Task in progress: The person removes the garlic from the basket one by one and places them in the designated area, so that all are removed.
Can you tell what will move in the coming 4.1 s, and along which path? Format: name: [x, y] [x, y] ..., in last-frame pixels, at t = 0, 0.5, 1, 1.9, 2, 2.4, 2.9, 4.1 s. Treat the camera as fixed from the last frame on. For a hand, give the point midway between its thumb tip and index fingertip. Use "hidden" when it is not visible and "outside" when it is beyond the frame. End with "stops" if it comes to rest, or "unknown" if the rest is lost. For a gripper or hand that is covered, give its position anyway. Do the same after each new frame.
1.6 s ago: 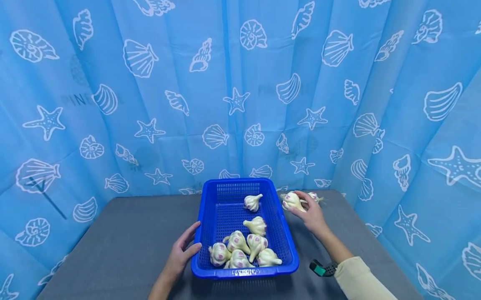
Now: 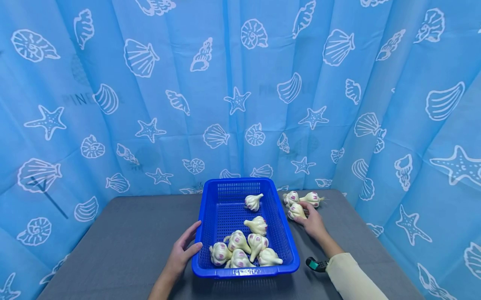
right hand: [302, 211] [302, 211] [305, 212] [303, 197] [301, 195] [283, 190] [259, 195] [233, 236]

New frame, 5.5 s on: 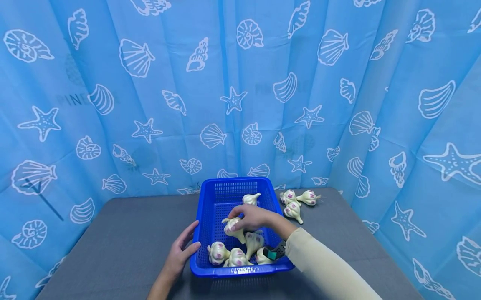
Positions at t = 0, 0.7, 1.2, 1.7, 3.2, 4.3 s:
white garlic bulb: [234, 227] [243, 207] [260, 191] [282, 185] [313, 212] [311, 211]
right hand: [235, 225] [245, 202] [262, 186] [285, 179] [314, 206] [313, 208]

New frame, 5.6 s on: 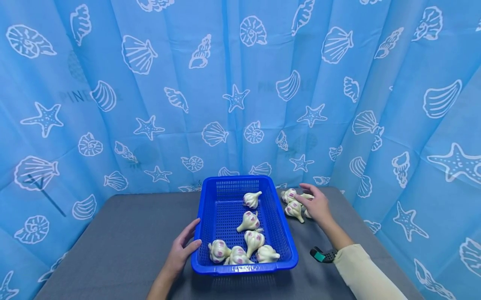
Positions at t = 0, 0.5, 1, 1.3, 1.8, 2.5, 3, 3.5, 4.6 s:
white garlic bulb: [219, 250] [219, 250] [219, 250] [219, 250] [219, 250] [219, 250] [219, 250] [218, 250] [224, 238]
right hand: [302, 191] [284, 188] [261, 198] [251, 208] [237, 216] [223, 232] [219, 242] [220, 246] [224, 236]

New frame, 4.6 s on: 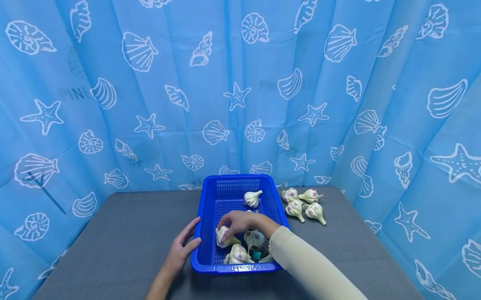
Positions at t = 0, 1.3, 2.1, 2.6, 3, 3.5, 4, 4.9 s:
white garlic bulb: [225, 237] [249, 199] [277, 193] [296, 204] [301, 215] [301, 224] stops
right hand: [224, 235] [248, 198] [280, 190] [299, 200] [303, 211] [303, 221] stops

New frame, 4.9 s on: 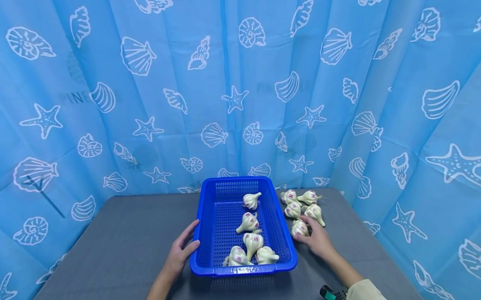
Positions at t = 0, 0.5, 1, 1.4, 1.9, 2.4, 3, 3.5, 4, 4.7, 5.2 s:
white garlic bulb: [237, 257] [237, 257] [237, 257] [237, 257] [237, 257] [237, 257] [237, 257] [237, 257] [237, 257] [238, 257] [232, 246]
right hand: [302, 225] [303, 225] [303, 212] [296, 198] [272, 188] [250, 196] [233, 215] [226, 233] [230, 249] [233, 255] [231, 241]

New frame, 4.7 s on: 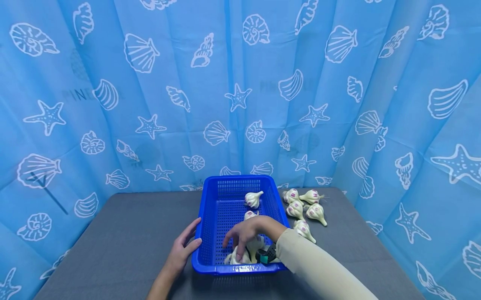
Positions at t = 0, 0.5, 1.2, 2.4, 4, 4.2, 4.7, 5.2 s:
white garlic bulb: [240, 256] [234, 244] [237, 219] [268, 195] [324, 214] [328, 221] [328, 229] [326, 231]
right hand: [234, 254] [233, 239] [237, 214] [272, 192] [329, 211] [333, 219] [335, 229] [333, 231]

